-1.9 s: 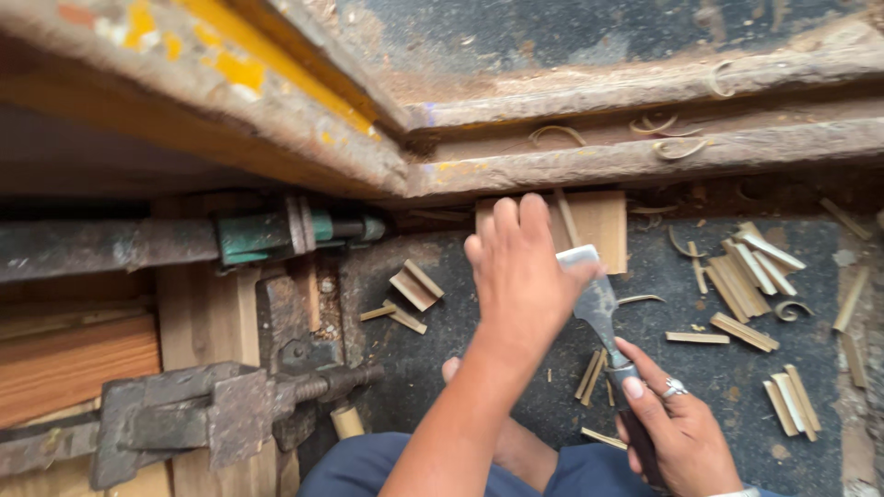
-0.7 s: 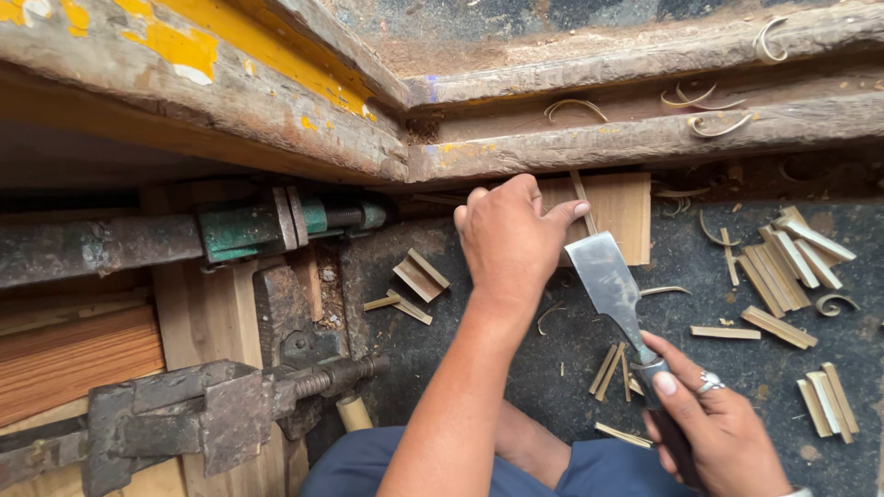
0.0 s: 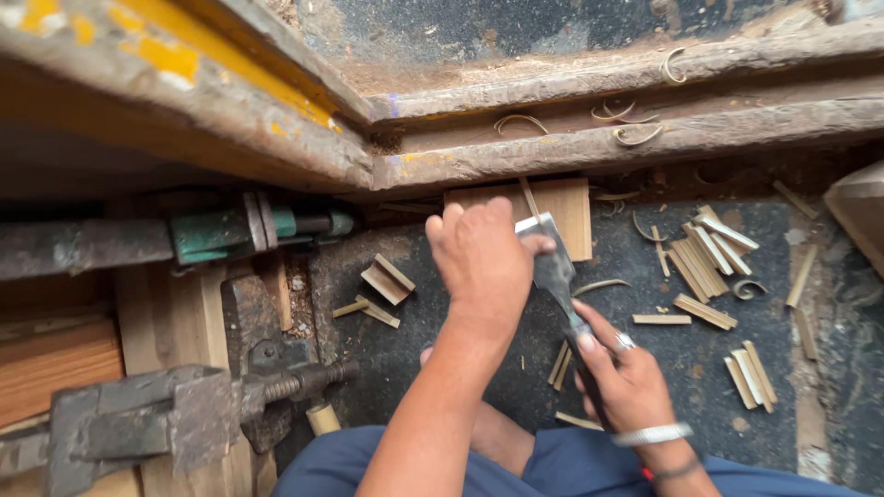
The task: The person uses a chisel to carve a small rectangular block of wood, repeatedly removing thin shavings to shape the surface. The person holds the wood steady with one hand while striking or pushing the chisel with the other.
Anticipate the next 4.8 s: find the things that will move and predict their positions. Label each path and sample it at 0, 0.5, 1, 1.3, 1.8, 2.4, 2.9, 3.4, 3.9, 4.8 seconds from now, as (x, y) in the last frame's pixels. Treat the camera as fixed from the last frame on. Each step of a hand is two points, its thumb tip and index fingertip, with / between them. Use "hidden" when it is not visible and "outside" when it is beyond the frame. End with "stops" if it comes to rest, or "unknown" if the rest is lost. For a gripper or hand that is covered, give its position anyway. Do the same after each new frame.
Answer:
wide chisel with dark handle: (569, 311) (539, 261) (744, 357) (678, 323) (767, 347) (846, 378) (816, 365) (768, 337) (665, 341) (527, 309)
thin wooden peg: (529, 199) (538, 185) (545, 174) (586, 211) (536, 343) (543, 366) stops
thin wooden peg: (662, 319) (662, 319) (662, 319) (662, 319) (662, 319) (662, 319) (662, 319) (544, 229) (499, 194) (497, 198)
left hand: (549, 242)/(504, 233) (501, 197)/(460, 205) (549, 184)/(530, 182) (582, 241)/(571, 220) (541, 357)/(532, 343) (538, 329)/(519, 324) (620, 316)/(619, 301) (536, 235)/(532, 224) (518, 202)/(494, 207) (537, 275)/(515, 291)
right hand: (580, 337)/(572, 306) (548, 290)/(546, 259) (749, 393)/(750, 350) (681, 363)/(687, 321) (759, 393)/(767, 337) (857, 417)/(850, 357) (821, 399)/(817, 346) (758, 380)/(765, 331) (654, 381)/(674, 338) (527, 339)/(532, 303)

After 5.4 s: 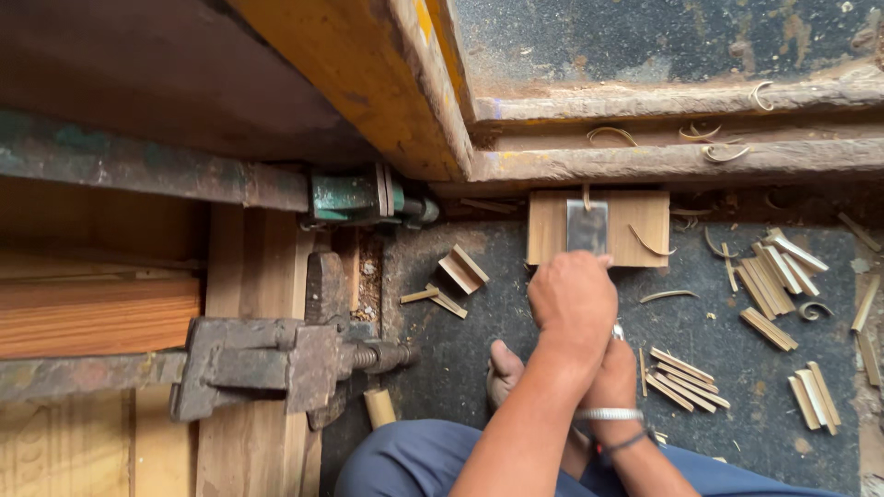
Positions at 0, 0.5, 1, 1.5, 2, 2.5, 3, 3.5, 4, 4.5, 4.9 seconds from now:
wide chisel with dark handle: (588, 283) (636, 293) (590, 306) (597, 269) (683, 318) (628, 313) (595, 321) (601, 276) (720, 331) (645, 325) (619, 324)
left hand: (609, 255)/(588, 278) (647, 276)/(617, 301) (604, 281)/(594, 308) (615, 239)/(591, 253) (593, 213)/(577, 218) (600, 236)/(579, 250) (614, 290)/(587, 309) (618, 235)/(593, 258) (603, 210)/(580, 213) (594, 200)/(578, 212) (615, 280)/(583, 293)
right hand: (578, 336)/(584, 328) (632, 327)/(640, 286) (584, 345)/(584, 340) (603, 291)/(603, 265) (682, 341)/(691, 308) (622, 350)/(641, 303) (597, 356)/(606, 321) (599, 301)/(609, 269) (716, 358)/(730, 323) (643, 353)/(655, 320) (624, 357)/(624, 321)

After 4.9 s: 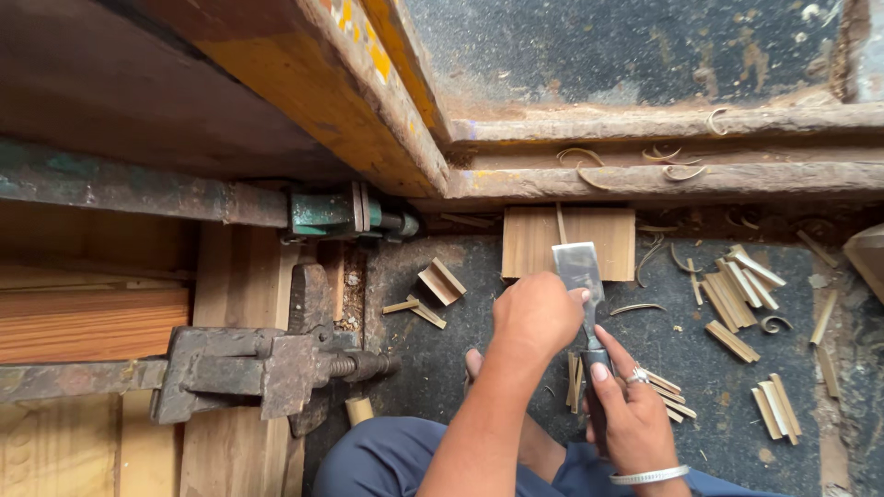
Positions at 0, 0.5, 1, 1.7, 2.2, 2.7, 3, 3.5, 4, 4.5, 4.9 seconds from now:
wide chisel with dark handle: (591, 335) (582, 319) (644, 302) (833, 421) (814, 428) (827, 436) (815, 441) (820, 452) (810, 426) (673, 348) (669, 339)
thin wooden peg: (561, 225) (561, 225) (561, 225) (582, 317) (585, 366) (572, 386) stops
thin wooden peg: (654, 374) (654, 374) (654, 374) (654, 374) (654, 374) (654, 374) (654, 374) (640, 344) (627, 315) (580, 213) (582, 223)
left hand: (586, 293)/(557, 305) (579, 278)/(563, 291) (578, 236)/(550, 241) (579, 320)/(566, 311) (586, 355)/(552, 341) (585, 387)/(574, 368) (577, 398)/(576, 392) (610, 341)/(612, 338) (603, 330)/(592, 316) (602, 234)/(575, 229) (597, 248)/(574, 244)
right hand: (595, 368)/(597, 333) (581, 346)/(585, 313) (644, 331)/(643, 300) (820, 469)/(838, 423) (806, 461)/(813, 416) (828, 472)/(818, 420) (829, 484)/(805, 427) (838, 493)/(810, 433) (811, 465)/(805, 421) (668, 381)/(686, 350) (655, 368)/(674, 339)

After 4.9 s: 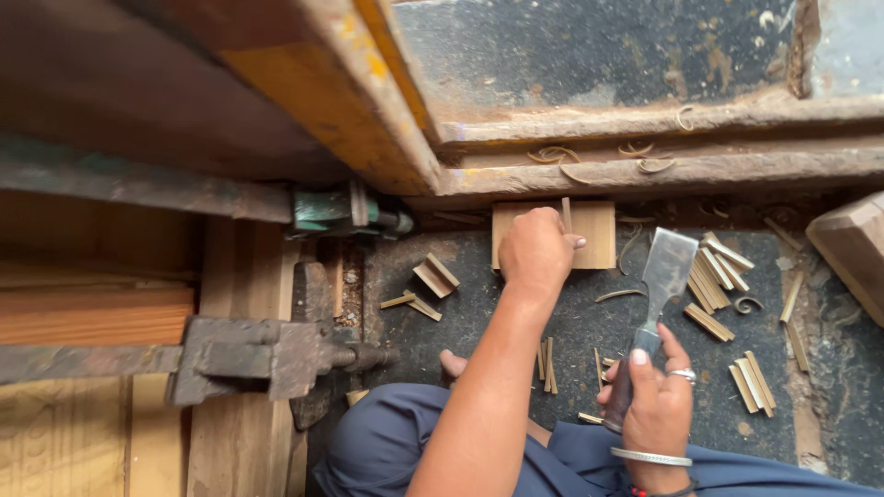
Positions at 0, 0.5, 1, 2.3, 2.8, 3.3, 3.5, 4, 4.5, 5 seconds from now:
wide chisel with dark handle: (651, 324) (610, 325) (587, 341) (584, 338) (583, 284) (602, 322) (591, 335) (588, 339) (588, 321) (584, 288)
left hand: (582, 242)/(560, 239) (582, 242)/(555, 272) (597, 305)/(570, 336) (599, 319)/(583, 334) (593, 259)/(584, 283) (622, 306)/(602, 322) (605, 313)/(584, 328) (604, 319)/(582, 336) (599, 297)/(584, 315) (596, 255)/(566, 273)
right hand: (638, 351)/(656, 326) (605, 366)/(619, 328) (579, 377)/(588, 339) (587, 377)/(578, 365) (578, 326)/(581, 319) (610, 359)/(597, 341) (593, 366)/(586, 341) (588, 370)/(586, 347) (591, 353)/(583, 338) (594, 310)/(593, 282)

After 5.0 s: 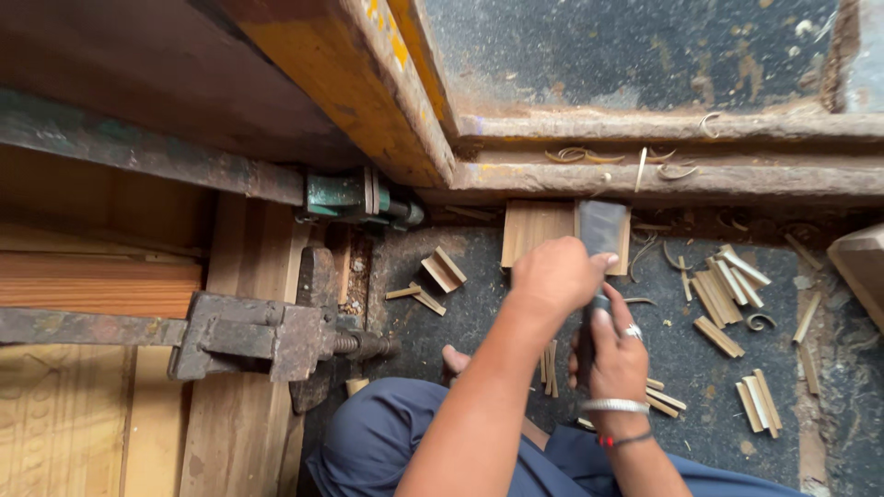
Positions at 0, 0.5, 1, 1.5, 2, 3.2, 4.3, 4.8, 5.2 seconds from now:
wide chisel with dark handle: (594, 293) (660, 329) (585, 343) (574, 334) (581, 289) (617, 328) (586, 290) (605, 335) (598, 338)
left hand: (609, 260)/(576, 277) (582, 228)/(568, 233) (585, 277)/(560, 301) (584, 324)/(576, 325) (597, 253)/(581, 272) (594, 228)/(573, 255) (607, 258)/(580, 275) (623, 311)/(601, 327) (612, 309)/(593, 322)
right hand: (602, 315)/(604, 288) (655, 357)/(665, 328) (590, 371)/(595, 341) (579, 373)/(572, 357) (583, 314)/(576, 300) (618, 357)/(627, 325) (587, 316)/(594, 290) (605, 372)/(607, 342) (596, 368)/(599, 342)

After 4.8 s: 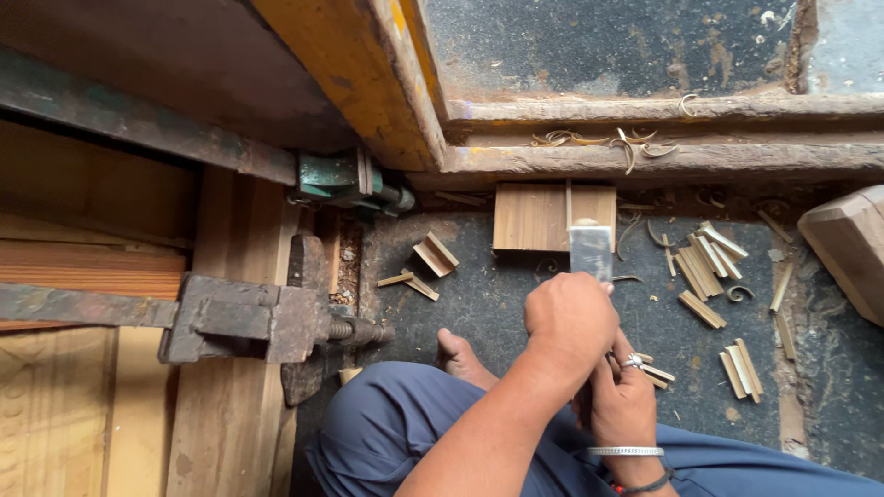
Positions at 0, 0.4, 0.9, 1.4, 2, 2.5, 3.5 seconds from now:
wide chisel with dark handle: (593, 315) (586, 319) (587, 270) (629, 324) (615, 290) (613, 307) (582, 342)
thin wooden peg: (569, 206) (569, 206) (569, 206) (569, 206) (606, 202) (586, 203) (572, 221)
left hand: (610, 290)/(588, 307) (599, 289)/(580, 304) (600, 239)/(580, 258) (649, 289)/(619, 297) (587, 236)/(573, 240) (580, 229)/(566, 236) (594, 298)/(557, 315)
right hand: (595, 350)/(595, 322) (585, 348)/(587, 324) (579, 298)/(592, 275) (622, 358)/(640, 335) (606, 324)/(626, 298) (600, 335)/(623, 311) (585, 381)/(589, 350)

